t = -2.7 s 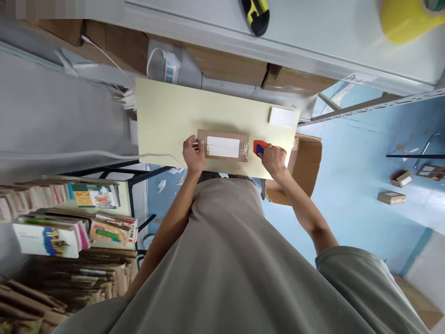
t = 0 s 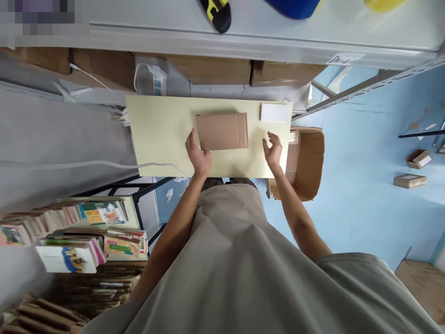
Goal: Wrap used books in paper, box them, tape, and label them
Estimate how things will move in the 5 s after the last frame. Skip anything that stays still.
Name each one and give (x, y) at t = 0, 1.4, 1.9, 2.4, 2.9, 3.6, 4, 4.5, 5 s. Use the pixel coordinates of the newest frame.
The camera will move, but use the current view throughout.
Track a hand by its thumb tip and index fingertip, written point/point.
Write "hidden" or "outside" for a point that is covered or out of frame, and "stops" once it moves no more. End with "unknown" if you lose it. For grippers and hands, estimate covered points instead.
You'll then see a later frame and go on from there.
white adhesive label: (275, 112) (275, 112) (276, 111) (279, 107) (295, 111) (274, 132) (216, 147) (142, 157) (77, 164)
left hand: (206, 146)/(196, 127) (261, 124)/(262, 119) (263, 114)/(263, 116) (278, 129)/(282, 117) (289, 132)/(288, 112) (256, 151)/(258, 151) (214, 165)/(211, 168) (153, 176)/(156, 177) (103, 178)/(107, 180)
right hand: (264, 138)/(264, 131) (284, 119)/(282, 118) (286, 115)/(283, 120) (291, 101)/(288, 105) (303, 107)/(295, 113) (291, 126)/(289, 143) (243, 123)/(250, 141) (183, 133)/(205, 145) (121, 137)/(154, 148)

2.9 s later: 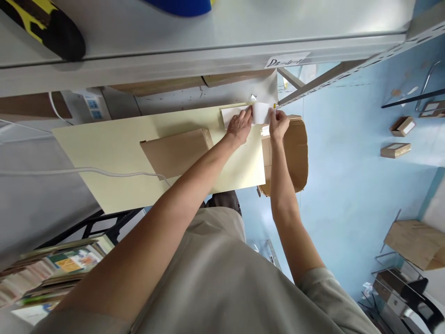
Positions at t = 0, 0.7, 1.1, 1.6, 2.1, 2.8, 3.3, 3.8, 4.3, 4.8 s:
white adhesive label: (261, 113) (225, 166) (141, 215) (38, 255) outside outside outside outside (73, 242) (149, 209)
left hand: (262, 135)/(257, 113) (213, 185)/(218, 181) (158, 222)/(159, 221) (79, 257)/(89, 250) (11, 274)/(24, 270) (24, 253)/(24, 252) (34, 187)/(35, 198) outside/(13, 171) (109, 225)/(115, 212) (131, 205)/(140, 199)
right hand: (271, 106)/(265, 112) (249, 149)/(255, 162) (178, 169)/(201, 177) (95, 202)/(144, 195) (6, 228)/(80, 211) outside/(12, 265) outside (37, 265)/(72, 255) (110, 230)/(125, 228) (187, 190)/(196, 187)

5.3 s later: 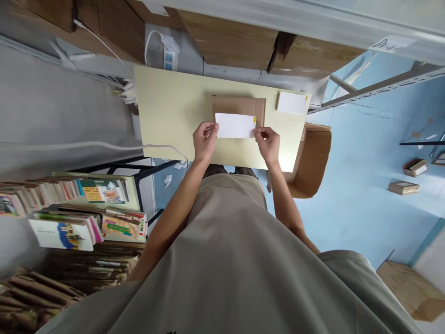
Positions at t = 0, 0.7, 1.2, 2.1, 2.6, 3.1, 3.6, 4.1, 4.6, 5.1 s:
small cardboard box: (238, 111) (238, 111) (238, 111) (238, 111) (238, 111) (238, 111) (242, 120) (241, 162) (277, 175) (327, 197)
white adhesive label: (235, 126) (238, 118) (238, 118) (232, 117) (239, 112) (242, 116) (245, 120) hidden hidden hidden
left hand: (219, 120)/(215, 127) (221, 117)/(221, 119) (223, 115)/(222, 118) (223, 114)/(220, 119) (224, 114)/(221, 119) (230, 122)/(222, 120) (228, 129)/(218, 122) (226, 157)/(225, 151) (258, 170)/(253, 161) (311, 193)/(307, 191)
right hand: (254, 128)/(253, 133) (256, 121)/(254, 125) (250, 113)/(251, 115) (233, 113)/(233, 115) (231, 120)/(231, 122) (228, 116)/(232, 116) (259, 129)/(276, 126) (261, 175)/(268, 165) (290, 187)/(289, 178) (332, 203)/(328, 204)

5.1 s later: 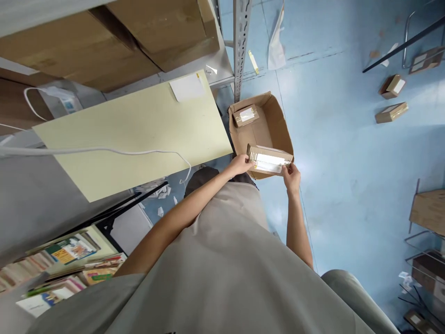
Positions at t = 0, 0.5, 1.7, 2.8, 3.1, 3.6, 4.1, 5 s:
small cardboard box: (269, 161) (253, 129) hidden hidden hidden hidden hidden hidden
white book with blue cityscape cover: (46, 299) (46, 299) (46, 299) (46, 299) (46, 299) (46, 299) (46, 299) (59, 297)
left hand: (257, 165)/(252, 165) (251, 142)/(246, 140) (65, 240)/(71, 230) outside/(12, 303) outside/(5, 312) outside/(10, 317) outside/(19, 316) unknown
right hand: (283, 165)/(284, 168) (272, 132)/(276, 130) (46, 238)/(73, 219) outside outside/(1, 318) outside/(6, 326) outside/(16, 325) (63, 295)/(62, 290)

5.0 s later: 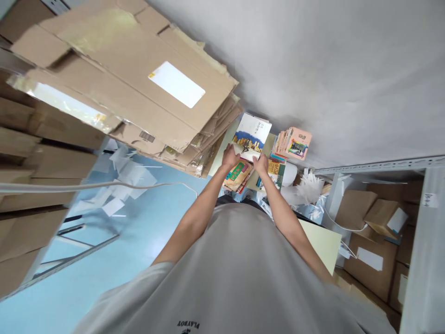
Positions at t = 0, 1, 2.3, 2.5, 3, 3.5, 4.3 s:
white book with blue cityscape cover: (250, 137) (193, 81) (348, 258) (373, 331) outside outside outside
right hand: (252, 155)/(255, 155) (225, 83)/(233, 84) (351, 294)/(347, 286) outside outside outside outside

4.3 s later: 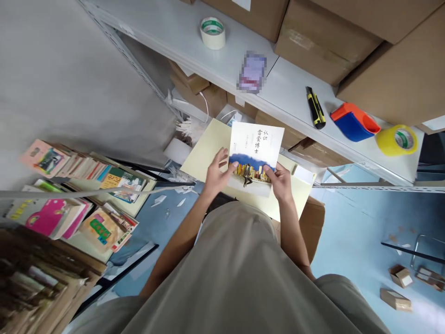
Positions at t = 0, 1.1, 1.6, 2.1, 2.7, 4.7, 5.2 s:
white book with blue cityscape cover: (254, 158) (254, 156) (250, 161) (249, 152) (234, 153) (214, 141) (214, 141)
left hand: (242, 165)/(237, 155) (229, 163)/(222, 157) (231, 157)/(227, 168) (238, 162)/(237, 158) (220, 153)/(222, 150) unknown
right hand: (263, 165)/(261, 164) (273, 167)/(272, 154) (269, 162)/(267, 172) (254, 162)/(258, 165) (235, 162)/(241, 170) unknown

